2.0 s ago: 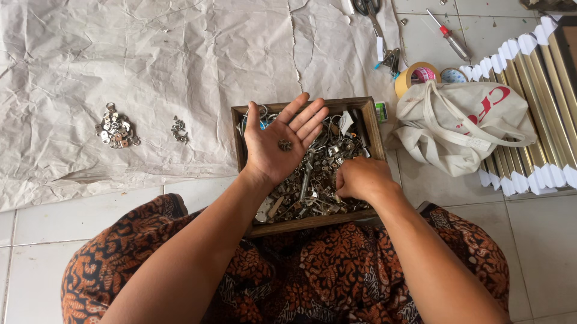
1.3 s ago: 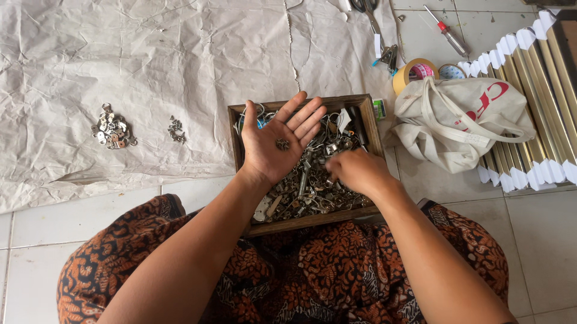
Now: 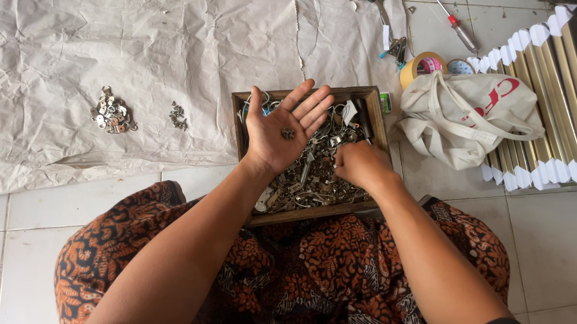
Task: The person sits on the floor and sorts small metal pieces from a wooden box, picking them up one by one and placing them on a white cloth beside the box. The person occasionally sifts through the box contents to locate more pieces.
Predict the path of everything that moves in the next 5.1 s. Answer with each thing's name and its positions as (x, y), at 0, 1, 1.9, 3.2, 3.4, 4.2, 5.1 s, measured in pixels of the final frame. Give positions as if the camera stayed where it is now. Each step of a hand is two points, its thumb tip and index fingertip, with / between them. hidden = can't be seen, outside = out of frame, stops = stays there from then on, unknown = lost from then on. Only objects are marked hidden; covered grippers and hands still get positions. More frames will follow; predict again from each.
right hand: (333, 168)/(338, 171) (333, 180)/(346, 184) (327, 157)/(332, 163) (324, 183)/(327, 177) (333, 179)/(337, 177) (329, 174)/(327, 171) (333, 170)/(329, 171)

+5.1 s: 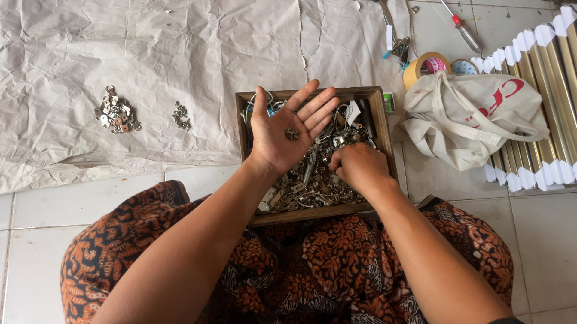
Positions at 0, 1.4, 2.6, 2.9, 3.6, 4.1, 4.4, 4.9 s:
bunch of small dark screws: (292, 134) (285, 133) (280, 129) stops
flat white rectangular strip: hidden hidden hidden hidden (359, 181) (320, 155) stops
left hand: (258, 86)/(317, 81) (243, 86)/(308, 79) (237, 88)/(297, 73) stops
right hand: (336, 171)/(332, 171) (321, 189)/(327, 186) (324, 165)/(315, 163) (341, 176)/(351, 181) (356, 168)/(372, 184) (320, 138)/(309, 132) (335, 173)/(340, 184) (345, 172)/(344, 182)

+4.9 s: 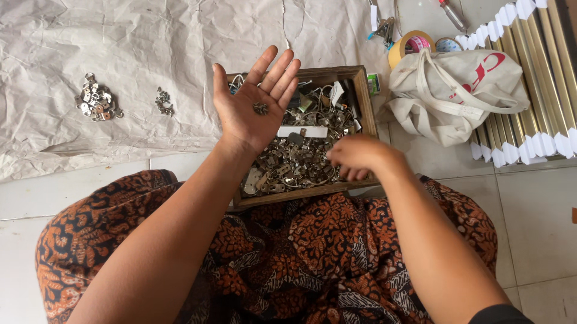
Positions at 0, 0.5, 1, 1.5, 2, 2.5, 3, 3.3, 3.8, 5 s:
bunch of small dark screws: (261, 109) (263, 110) (261, 110) (261, 112) (260, 111) (264, 114) (289, 139) (296, 144) (292, 142) (289, 135)
short white cord: hidden (315, 167) (306, 122) (305, 127) (305, 127) (305, 127) hidden hidden hidden hidden
left hand: (214, 65)/(275, 50) (217, 66)/(279, 51) (214, 65)/(277, 51) (213, 68)/(276, 53) (213, 67)/(276, 51) (218, 69)/(279, 55) (256, 90)/(322, 90) (267, 91)/(335, 98) (258, 97)/(325, 94) (257, 86)/(319, 84)
right hand: (330, 153)/(331, 164) (327, 139)/(336, 160) (323, 122)/(323, 132) (328, 167)/(326, 166) (340, 173)/(335, 171) (330, 169)/(331, 174) (335, 129)/(331, 139) (311, 131)/(306, 133) (390, 126)/(386, 118) (342, 168)/(350, 167)

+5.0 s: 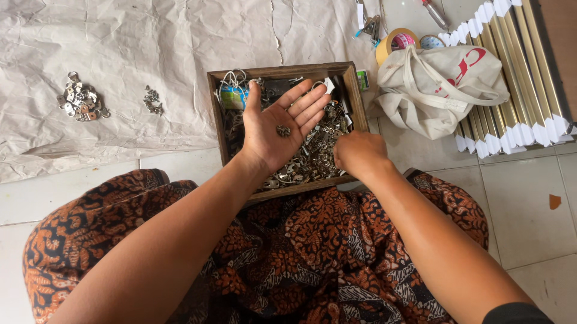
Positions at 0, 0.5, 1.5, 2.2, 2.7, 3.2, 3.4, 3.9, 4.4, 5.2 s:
bunch of small dark screws: (283, 131) (283, 131) (283, 130) (282, 131) (282, 131) (282, 133) (283, 134) (297, 144) hidden hidden
left hand: (250, 83)/(312, 80) (250, 83)/(312, 81) (248, 83)/(308, 80) (248, 82)/(309, 80) (249, 82)/(309, 78) (250, 84)/(310, 83) (251, 84)/(311, 84) (284, 87)/(348, 106) (211, 83)/(206, 102) (125, 45)/(139, 76)
right hand: (335, 164)/(342, 163) (330, 163)/(333, 164) (333, 135)/(334, 126) (326, 163)/(329, 163) (318, 162)/(321, 161) (317, 162)/(324, 157) (329, 138)/(331, 143) (414, 87)/(387, 93) (215, 99)/(213, 102) (175, 112)/(186, 112)

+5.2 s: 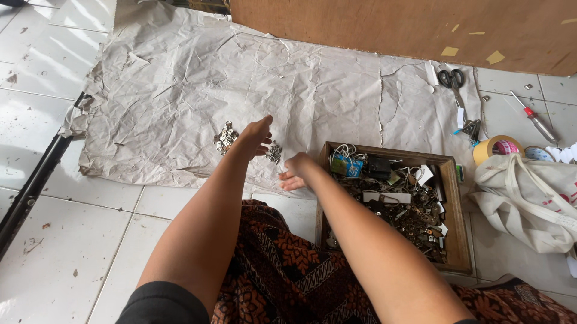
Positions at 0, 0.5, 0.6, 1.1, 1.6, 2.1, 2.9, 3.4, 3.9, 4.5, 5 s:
left hand: (272, 115)/(269, 135) (295, 118)/(293, 140) (326, 124)/(318, 150) (403, 233)/(411, 232) (399, 240)/(390, 232) (397, 236)/(397, 230) (376, 221)/(374, 222) (400, 249)/(404, 253) (381, 232)/(385, 225) (379, 243)/(394, 250) (377, 239)/(381, 237)
right hand: (285, 166)/(290, 167) (317, 139)/(318, 135) (357, 152)/(351, 167) (477, 225)/(466, 213) (465, 215)/(457, 207) (457, 213)/(451, 205) (460, 209)/(452, 203) (460, 205)/(452, 198) (413, 233)/(406, 233) (410, 222)/(404, 227) (420, 222)/(414, 214)

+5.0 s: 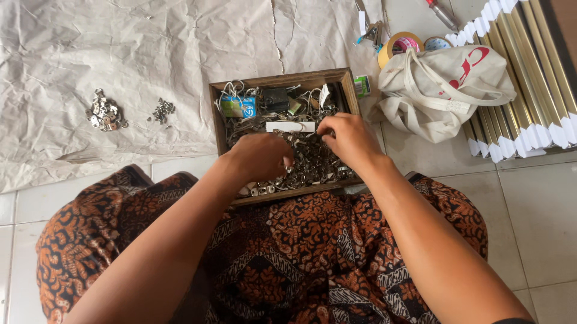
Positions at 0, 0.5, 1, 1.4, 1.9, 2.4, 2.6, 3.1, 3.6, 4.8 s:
few small metal screws: hidden hidden hidden hidden (311, 135) (280, 121) (275, 125) (272, 122) stops
left hand: (283, 168)/(290, 165) (270, 136)/(271, 133) (281, 124)/(283, 121) (292, 115)/(296, 117) (287, 108)/(325, 123) (284, 125)/(287, 100) (273, 111)/(286, 101) (264, 103)/(288, 103) (257, 102)/(288, 103) (252, 100)/(288, 100)
right hand: (326, 139)/(319, 133) (320, 160)/(320, 160) (321, 167)/(325, 162) (334, 155)/(327, 143) (331, 113)/(326, 123) (313, 145)/(310, 139) (305, 162)/(310, 156) (312, 159)/(315, 157) (317, 162)/(314, 162) (323, 148)/(318, 147)

